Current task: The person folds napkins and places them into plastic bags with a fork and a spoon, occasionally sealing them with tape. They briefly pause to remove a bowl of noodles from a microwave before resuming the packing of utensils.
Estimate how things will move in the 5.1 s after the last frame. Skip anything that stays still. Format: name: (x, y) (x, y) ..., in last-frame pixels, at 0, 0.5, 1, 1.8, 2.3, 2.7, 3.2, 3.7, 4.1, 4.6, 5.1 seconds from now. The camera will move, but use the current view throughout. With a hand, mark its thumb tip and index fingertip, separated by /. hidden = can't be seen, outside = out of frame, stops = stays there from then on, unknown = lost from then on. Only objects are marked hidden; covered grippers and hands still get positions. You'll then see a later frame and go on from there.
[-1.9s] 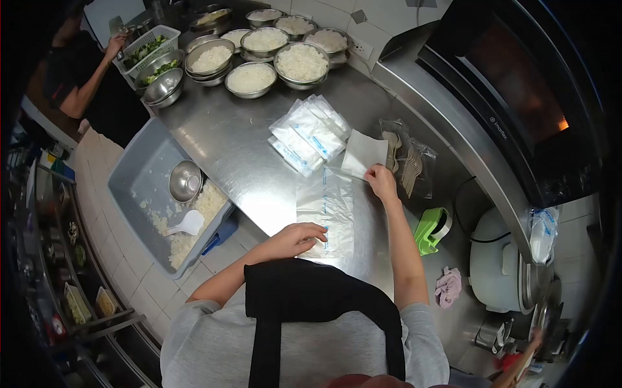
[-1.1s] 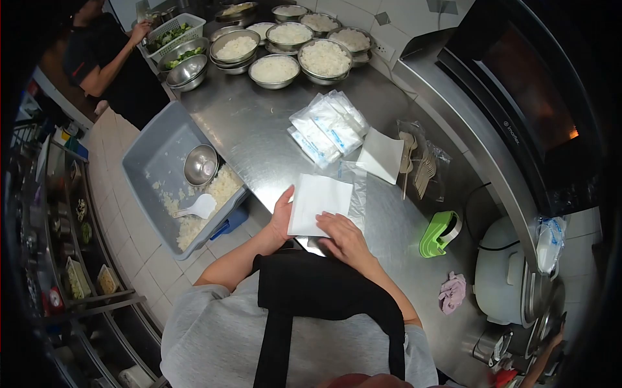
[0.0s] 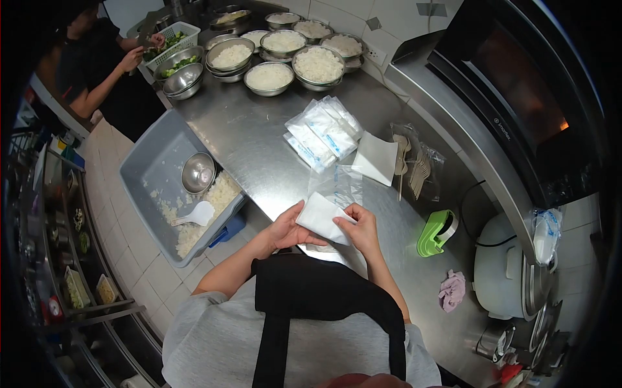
white paper napkin: (326, 218) (329, 222) (337, 218) (367, 261) (345, 261) (349, 218) (319, 207) (310, 203) stops
clear plastic bag with blue print: (337, 192) (337, 192) (337, 192) (342, 207) (353, 215) (355, 226) (327, 215) (328, 219) (334, 213) stops
beige disposable fork: hidden hidden hidden hidden hidden hidden hidden hidden hidden (399, 183) (326, 211)
left hand: (306, 204)/(328, 208) (309, 213)/(324, 215) (331, 218)/(332, 213) (320, 232)/(335, 231) (344, 251)/(370, 244) (350, 277)/(383, 273) (343, 267)/(371, 256) (304, 198)/(312, 188) (320, 222)/(325, 195) (322, 219)/(321, 195) (334, 193)/(339, 190)
right hand: (335, 217)/(344, 216) (352, 206)/(354, 203) (345, 226)/(348, 222) (367, 277)/(369, 259) (353, 272)/(352, 251) (362, 227)/(361, 207) (325, 210)/(337, 186) (315, 204)/(328, 183) (364, 247)/(361, 242) (395, 190)/(399, 194) (377, 197)/(381, 197)

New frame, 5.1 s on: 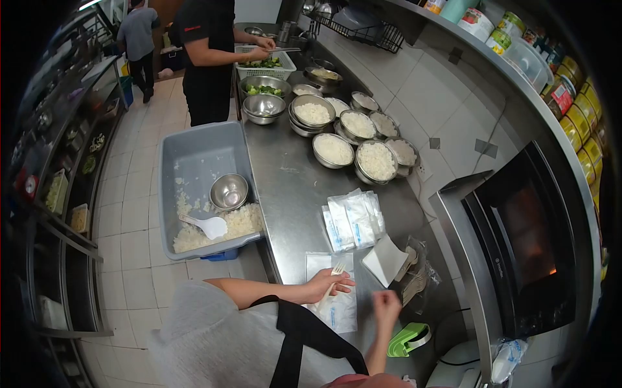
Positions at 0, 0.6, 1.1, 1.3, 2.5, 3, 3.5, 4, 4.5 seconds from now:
beige disposable fork: (330, 284) (318, 277) (323, 263) (316, 270) (306, 293) (353, 353) (347, 345) (340, 338) (350, 314)
beige disposable spoon: hidden hidden (351, 284) (333, 271) (306, 296) (352, 356) (346, 347) (340, 339) (350, 316)
left hand: (344, 273)/(348, 273) (332, 263)/(333, 258) (328, 237)/(343, 241) (328, 243)/(340, 250) (312, 249)/(315, 259) (335, 335)/(342, 326) (331, 322)/(328, 320) (329, 328)/(330, 325) (356, 301)/(356, 300)
right hand: (376, 291)/(379, 293) (412, 291)/(411, 297) (340, 294)/(341, 294) (323, 285)/(325, 288) (308, 310)/(299, 302) (351, 370)/(346, 364) (344, 364)/(338, 358) (342, 351)/(336, 347) (356, 324)/(348, 327)

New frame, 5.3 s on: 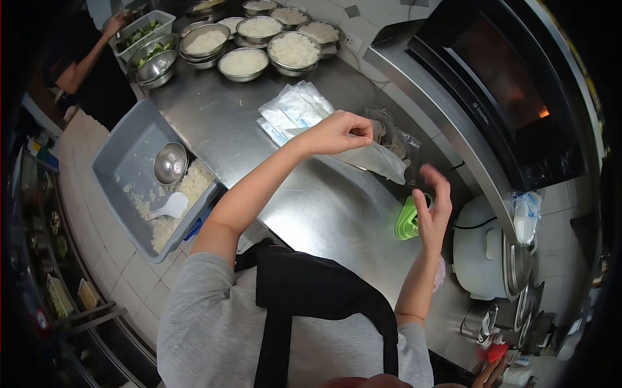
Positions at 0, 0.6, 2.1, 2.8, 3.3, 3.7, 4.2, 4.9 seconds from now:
white paper napkin: (335, 155) (344, 188) (310, 208) (291, 223) (273, 237) (286, 220) (296, 205) (333, 202)
clear plastic bag with blue print: (358, 155) (361, 190) (327, 212) (329, 218) (287, 224) (292, 201) (311, 183) (334, 204)
beige disposable fork: (340, 209) (340, 203) hidden hidden (289, 238) (298, 221) (305, 213) hidden
beige disposable spoon: (342, 211) (343, 205) hidden hidden (290, 234) (297, 215) (308, 208) hidden
left hand: (368, 141)/(364, 140) (320, 169)/(320, 169) (327, 230)/(340, 211) (312, 216)/(314, 205) (274, 228)/(277, 228) (286, 208)/(295, 208) (294, 195)/(311, 195) (319, 226)/(318, 225)
right hand: (413, 188)/(425, 171) (405, 177)/(409, 177) (369, 203)/(371, 209) (319, 216)/(318, 201) (347, 161)/(341, 167) (313, 167)/(311, 170) (326, 166)/(319, 162) (331, 232)/(331, 229)

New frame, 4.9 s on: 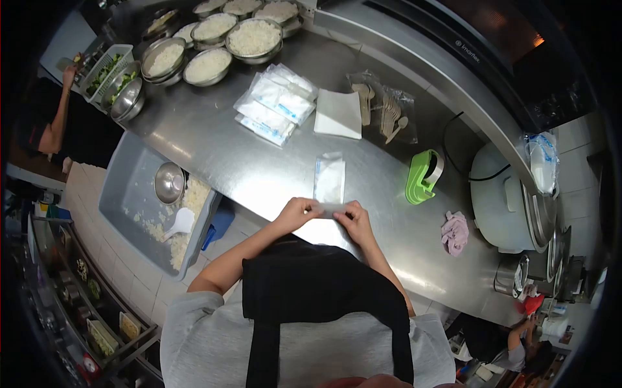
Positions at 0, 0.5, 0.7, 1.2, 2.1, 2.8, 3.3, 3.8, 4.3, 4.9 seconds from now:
white paper napkin: (330, 181) (322, 188) (320, 182) (304, 183) (309, 190) (318, 188) (317, 199) (266, 104) hidden hidden
clear plastic bag with blue print: (329, 185) (322, 189) (321, 184) (303, 184) (308, 191) (318, 187) (317, 197) (266, 104) (266, 110) (266, 110)
left hand: (321, 210)/(321, 209) (318, 197)/(328, 212) (316, 179)/(333, 186) (297, 181)/(313, 183) (302, 183)/(321, 187) (312, 182)/(324, 189) (307, 190)/(317, 196) (256, 106)/(248, 104) (297, 115)/(274, 88) (287, 124)/(270, 99)
right hand: (336, 213)/(336, 210) (337, 194)/(337, 200) (336, 192)/(335, 199) (444, 186)/(444, 185) (424, 195)/(425, 193) (332, 190)/(336, 162) (324, 191)/(335, 174) (361, 199)/(366, 185) (371, 206)/(374, 195) (460, 215)/(462, 214)

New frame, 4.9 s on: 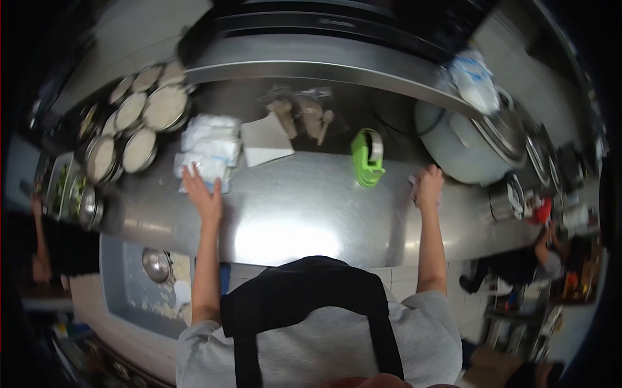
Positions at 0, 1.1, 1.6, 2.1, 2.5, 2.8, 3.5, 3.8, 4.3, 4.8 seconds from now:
clear plastic bag with blue print: hidden hidden hidden hidden (477, 83) (516, 123) (281, 245) (253, 245) (237, 238) (256, 233)
left hand: (218, 176)/(194, 161) (229, 205)/(210, 188) (225, 236)/(205, 218) unknown
right hand: (420, 175)/(421, 173) (469, 133)/(472, 133) (464, 82)/(468, 78) unknown

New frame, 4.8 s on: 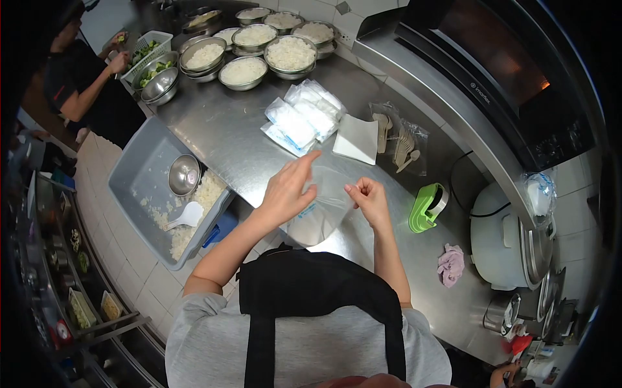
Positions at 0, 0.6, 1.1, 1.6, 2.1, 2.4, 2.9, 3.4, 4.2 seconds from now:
clear plastic bag with blue print: (319, 207) (336, 188) (311, 192) (326, 212) stops
white paper napkin: hidden hidden (358, 138) (349, 139) (352, 140) (353, 138) (344, 139) (310, 205) (322, 216)
left hand: (311, 185)/(319, 154) (336, 145)/(340, 141) (285, 228)/(298, 218) (314, 244)/(317, 242) (287, 234)/(292, 230) (291, 229)/(297, 223) (300, 202)/(311, 195) (298, 198)/(313, 203) (303, 202)/(319, 208)
right hand: (346, 184)/(356, 193) (369, 183)/(368, 171) (331, 226)/(328, 215) (354, 158)/(355, 148) (354, 153)/(357, 152) (356, 150)/(358, 149) (349, 156)/(348, 150) (323, 224)/(324, 220) (335, 206)/(339, 206)

